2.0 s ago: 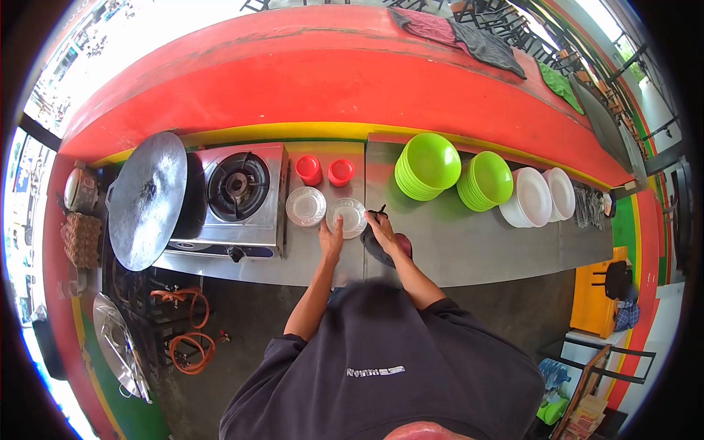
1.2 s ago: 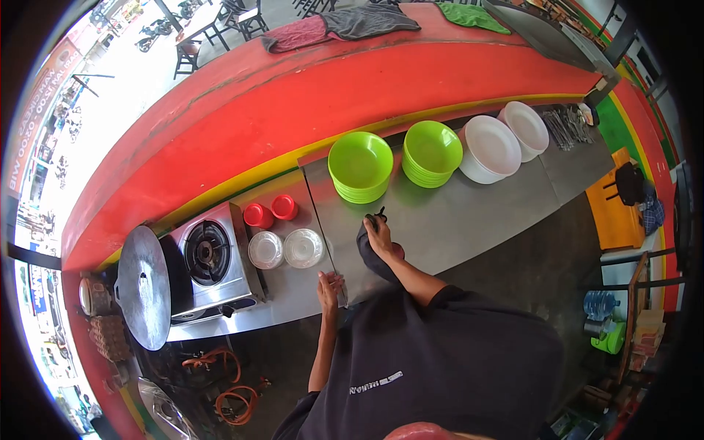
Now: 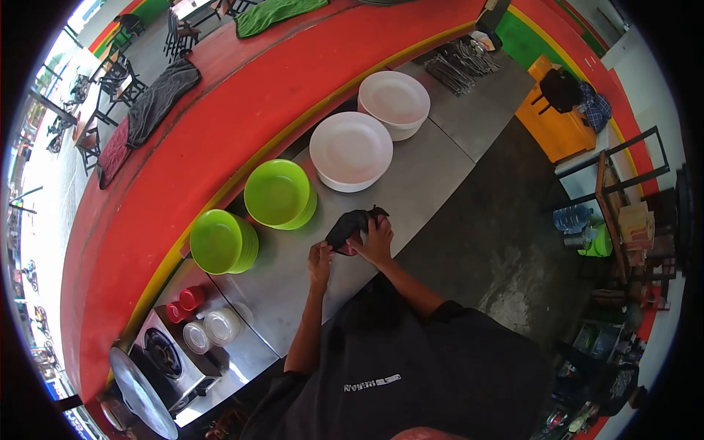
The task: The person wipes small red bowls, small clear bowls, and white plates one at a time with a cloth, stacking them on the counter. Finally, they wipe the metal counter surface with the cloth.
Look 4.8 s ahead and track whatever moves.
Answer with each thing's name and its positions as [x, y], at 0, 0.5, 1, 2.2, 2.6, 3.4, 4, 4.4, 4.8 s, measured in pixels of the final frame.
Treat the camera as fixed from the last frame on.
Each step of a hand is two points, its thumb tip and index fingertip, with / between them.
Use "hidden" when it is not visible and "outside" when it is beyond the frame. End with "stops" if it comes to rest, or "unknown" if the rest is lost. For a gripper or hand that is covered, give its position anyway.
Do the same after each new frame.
dark grey and pink cloth: [354, 229] [383, 193] [404, 172] [413, 177] [420, 193] [374, 265] [328, 294] [329, 291] [340, 260]
stack of white plates: [351, 152] [351, 152] [349, 150] [357, 164] [368, 187] [320, 268] [273, 296] stops
left hand: [324, 244]/[327, 244] [334, 208]/[332, 207] [327, 169]/[329, 161] [348, 194]/[334, 189] [364, 221]/[342, 216] [312, 307]/[295, 295] [264, 333]/[263, 321] [262, 333]/[264, 320] [249, 333]/[239, 331]
right hand: [349, 241]/[371, 217] [385, 197]/[397, 181] [397, 141]/[383, 146] [393, 134]/[377, 145] [402, 156]/[385, 168] [351, 238]/[340, 244] [297, 273]/[290, 277] [297, 271]/[291, 275] [346, 216]/[338, 220]

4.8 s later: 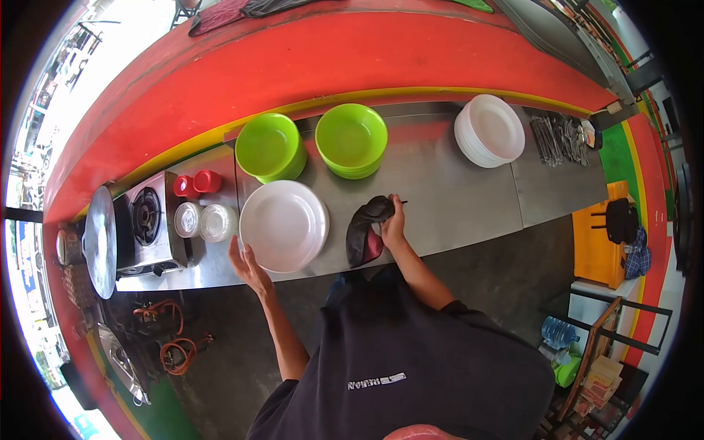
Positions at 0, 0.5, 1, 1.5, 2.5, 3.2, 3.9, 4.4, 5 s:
dark grey and pink cloth: [367, 231] [457, 198] [501, 177] [500, 179] [495, 199] [469, 219] [456, 221] stops
stack of white plates: [489, 131] [489, 131] [489, 131] [490, 129] [480, 152] [420, 197] [389, 213] stops
left hand: [246, 244]/[236, 237] [414, 186]/[411, 182] [462, 135]/[451, 142] [476, 117]/[469, 120] [467, 153]/[451, 142] [394, 217]/[385, 201] [355, 231]/[355, 219] stops
right hand: [398, 196]/[388, 195] [485, 192]/[496, 197] [529, 151]/[516, 149] [522, 130]/[504, 131] [511, 149]/[493, 150] [457, 185]/[437, 184] [429, 200]/[411, 197] stops

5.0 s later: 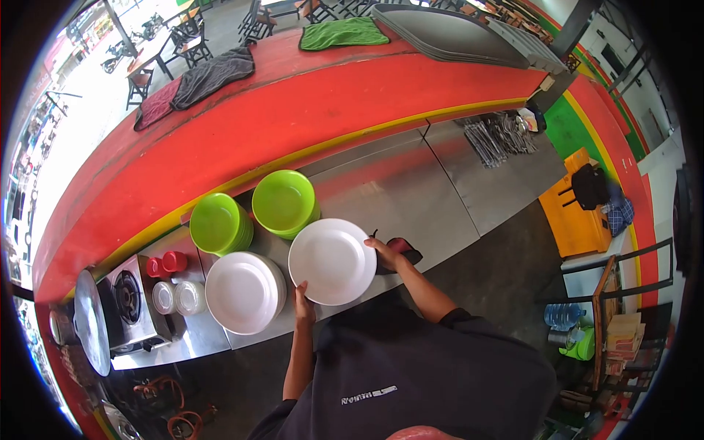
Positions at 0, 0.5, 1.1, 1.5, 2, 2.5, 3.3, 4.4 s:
dark grey and pink cloth: [399, 253] [407, 254] [459, 194] [464, 171] [453, 152] [414, 171] [475, 198] [493, 194]
left hand: [302, 282]/[308, 273] [313, 299]/[318, 293] [403, 270]/[398, 269] [413, 224]/[398, 217] [412, 225]/[397, 216] [409, 226]/[395, 218] [401, 230]/[391, 224] [409, 227]/[396, 223]
right hand: [366, 241]/[351, 243] [382, 270]/[380, 252] [433, 198]/[435, 182] [438, 169]/[440, 154] [424, 151]/[425, 139] [389, 190]/[382, 176] [462, 218]/[458, 204] [475, 208]/[474, 195]

